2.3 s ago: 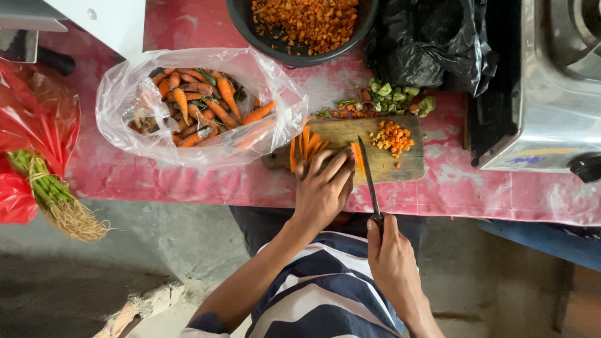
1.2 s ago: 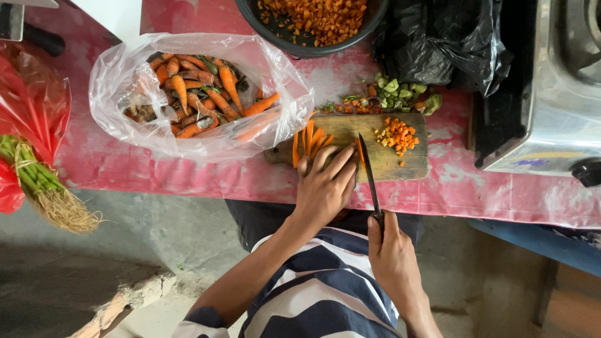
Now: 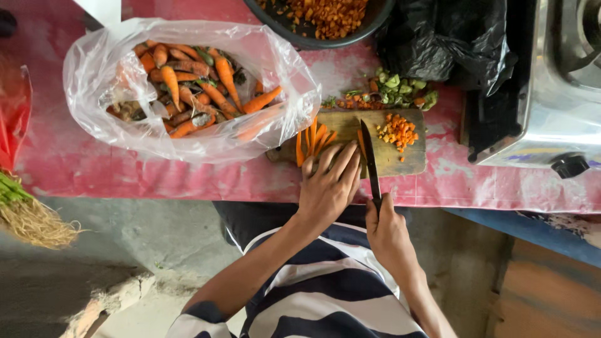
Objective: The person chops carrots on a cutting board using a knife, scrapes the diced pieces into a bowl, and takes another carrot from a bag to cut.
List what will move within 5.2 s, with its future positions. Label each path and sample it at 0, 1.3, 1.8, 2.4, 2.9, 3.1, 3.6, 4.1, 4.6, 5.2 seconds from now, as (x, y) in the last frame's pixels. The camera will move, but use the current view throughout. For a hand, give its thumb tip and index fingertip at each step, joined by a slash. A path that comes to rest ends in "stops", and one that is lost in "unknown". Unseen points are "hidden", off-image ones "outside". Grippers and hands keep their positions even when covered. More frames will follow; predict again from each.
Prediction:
black-handled kitchen knife: (373, 169) (394, 170) (395, 175) (401, 183) (397, 184) (393, 189) (405, 179) (404, 182) (397, 184) (396, 174)
orange carrot slice: (362, 143) (370, 140) (370, 141) (371, 146) (373, 148) (369, 149) (370, 149) (370, 150) (378, 145) (379, 145)
thin carrot strip: hidden (355, 138) (353, 139) (341, 124) stops
left hand: (357, 172)/(355, 152) (356, 174)/(365, 149) (356, 174)/(366, 151) (368, 162)/(365, 147) (351, 162)/(365, 149) (349, 160)/(361, 150) (351, 163)/(363, 151) (354, 160)/(364, 151) (361, 158)/(373, 147) (362, 157)/(374, 145)
right hand: (368, 203)/(377, 200) (394, 201)/(392, 208) (401, 207)/(407, 211) (408, 214)/(409, 211) (402, 219)/(409, 219) (399, 223)/(404, 223) (407, 212)/(409, 211) (406, 216)/(410, 219) (402, 217)/(408, 223) (401, 210)/(411, 215)

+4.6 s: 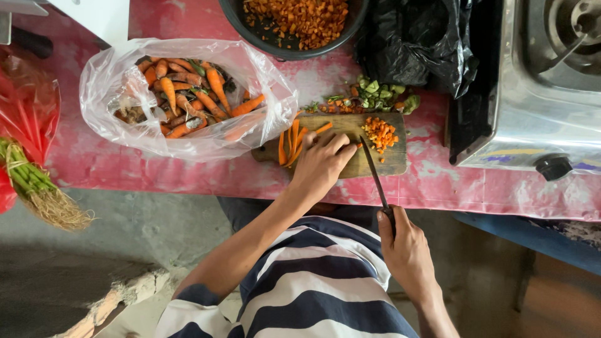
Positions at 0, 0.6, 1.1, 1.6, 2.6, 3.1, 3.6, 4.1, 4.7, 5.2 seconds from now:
black-handled kitchen knife: (377, 182) (378, 173) (375, 172) (374, 172) (372, 167) (366, 167) (369, 168) (361, 166) (363, 176) (373, 173)
left hand: (343, 158)/(354, 147) (344, 158)/(355, 146) (343, 158)/(353, 146) (343, 158)/(351, 147) (342, 159)/(353, 148) (347, 156)/(349, 148) (341, 157)/(349, 147) (341, 153)/(346, 144) (337, 167)/(345, 151) (339, 167)/(341, 150)
right hand: (381, 214)/(388, 221) (383, 208)/(393, 214) (377, 204)/(387, 209) (376, 204)/(386, 211) (371, 198)/(381, 202) (365, 199)/(376, 202) (368, 200)/(378, 205) (358, 196)/(370, 199) (365, 208)/(375, 213) (373, 205)/(381, 209)

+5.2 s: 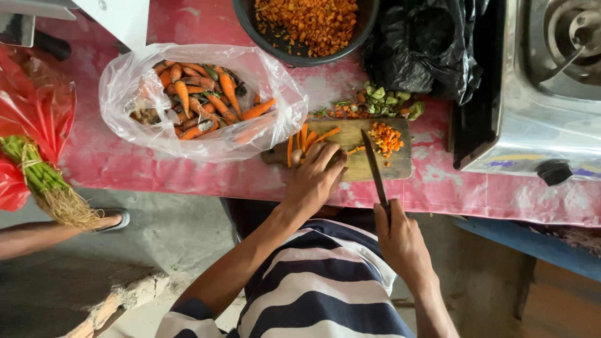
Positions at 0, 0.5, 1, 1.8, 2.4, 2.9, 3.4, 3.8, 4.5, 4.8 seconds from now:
black-handled kitchen knife: (377, 178) (363, 173) (362, 183) (381, 177) (368, 180) (367, 181) (378, 188) (374, 193) (370, 189) (366, 178)
thin carrot strip: (329, 134) (329, 134) (329, 134) (355, 146) (346, 152) (344, 159) (356, 155) stops
left hand: (344, 172)/(346, 155) (344, 174)/(346, 155) (340, 172)/(339, 154) (336, 156)/(347, 148) (330, 164)/(340, 155) (327, 167)/(335, 158) (337, 163)/(349, 155) stops
right hand: (377, 210)/(385, 213) (366, 203)/(375, 206) (367, 216)/(374, 218) (382, 212)/(389, 220) (373, 213)/(378, 212) (368, 208)/(373, 217) (381, 221)/(386, 216) (376, 224)/(383, 226) (372, 221)/(381, 227) (367, 210)/(375, 213)

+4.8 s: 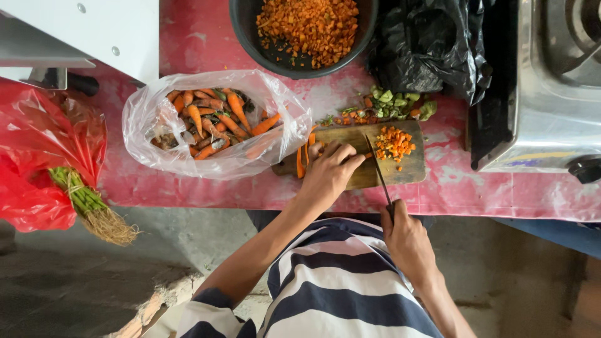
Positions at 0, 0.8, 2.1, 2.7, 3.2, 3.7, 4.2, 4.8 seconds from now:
black-handled kitchen knife: (381, 179) (388, 178) (419, 187) (388, 196) (381, 187) (381, 181) (383, 180) (376, 180)
thin carrot strip: (367, 156) (367, 156) (355, 163) (355, 163) (361, 156) stops
left hand: (349, 170)/(362, 159) (352, 170)/(360, 162) (412, 214)/(426, 204) (366, 211)/(374, 184) (347, 183)/(349, 160) (340, 183)/(354, 160) stops
right hand: (384, 212)/(393, 216) (392, 211)/(401, 219) (412, 213)/(412, 227) (389, 223)/(395, 221) (383, 217)/(393, 222) (385, 214)/(395, 220) (390, 211)/(398, 219) (379, 211)/(389, 214)

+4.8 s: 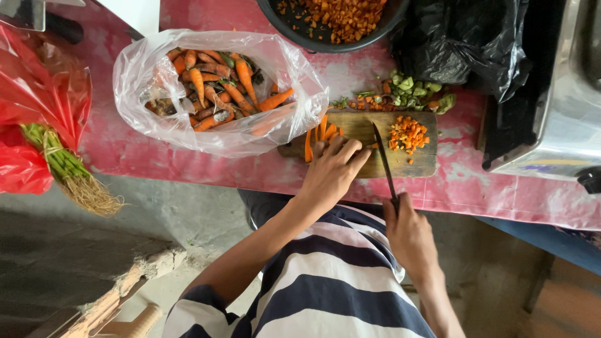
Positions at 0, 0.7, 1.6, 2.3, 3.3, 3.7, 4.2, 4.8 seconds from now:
black-handled kitchen knife: (387, 170) (385, 174) (391, 171) (381, 178) (382, 178) (397, 169) (394, 181) (388, 167)
thin carrot strip: (339, 136) (339, 136) (339, 136) (339, 136) (342, 137) (342, 137) (373, 146) (372, 147)
left hand: (353, 167)/(366, 150) (354, 163)/(369, 148) (349, 177)/(365, 158) (342, 178)/(363, 158) (359, 156)/(371, 140) (345, 155)/(344, 146) (354, 158)/(367, 149) (353, 159)/(369, 147)
right hand: (388, 201)/(396, 205) (383, 205)/(394, 205) (390, 207)/(397, 212) (383, 211)/(393, 216) (384, 209)/(392, 214) (397, 202)/(405, 209) (399, 220)/(405, 220) (389, 204)/(397, 208)

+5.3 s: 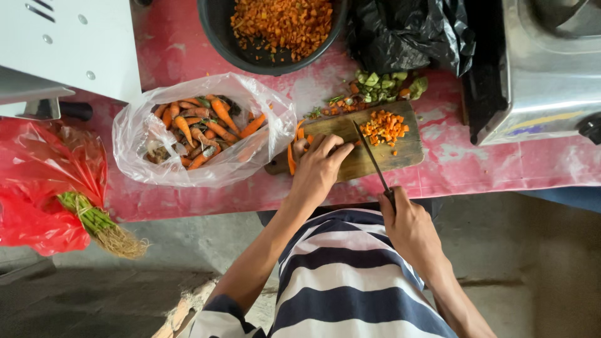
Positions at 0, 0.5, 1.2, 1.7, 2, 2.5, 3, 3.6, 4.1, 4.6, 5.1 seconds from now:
black-handled kitchen knife: (375, 164) (372, 161) (375, 164) (375, 167) (372, 177) (369, 176) (384, 168) (380, 173) (382, 172) (381, 182) (384, 182)
thin carrot strip: (358, 144) (356, 142) (353, 143) (350, 147) (349, 148) (346, 150) hidden hidden hidden hidden hidden
left hand: (338, 161)/(351, 146) (337, 159)/(350, 146) (337, 164)/(347, 151) (338, 166)/(347, 151) (339, 166)/(342, 156) (336, 172)/(342, 161) (350, 170)/(353, 152) (343, 156)/(342, 152) (324, 161)/(327, 154) (344, 160)/(354, 152) (342, 164)/(356, 151)
right hand: (383, 198)/(393, 201) (381, 197)/(391, 196) (382, 200)/(392, 202) (382, 202)/(391, 204) (382, 212)/(394, 218) (379, 208)/(390, 210) (389, 199)/(397, 200) (389, 205)/(397, 208) (388, 204)/(395, 208) (392, 220)/(397, 216) (395, 220)/(398, 219)

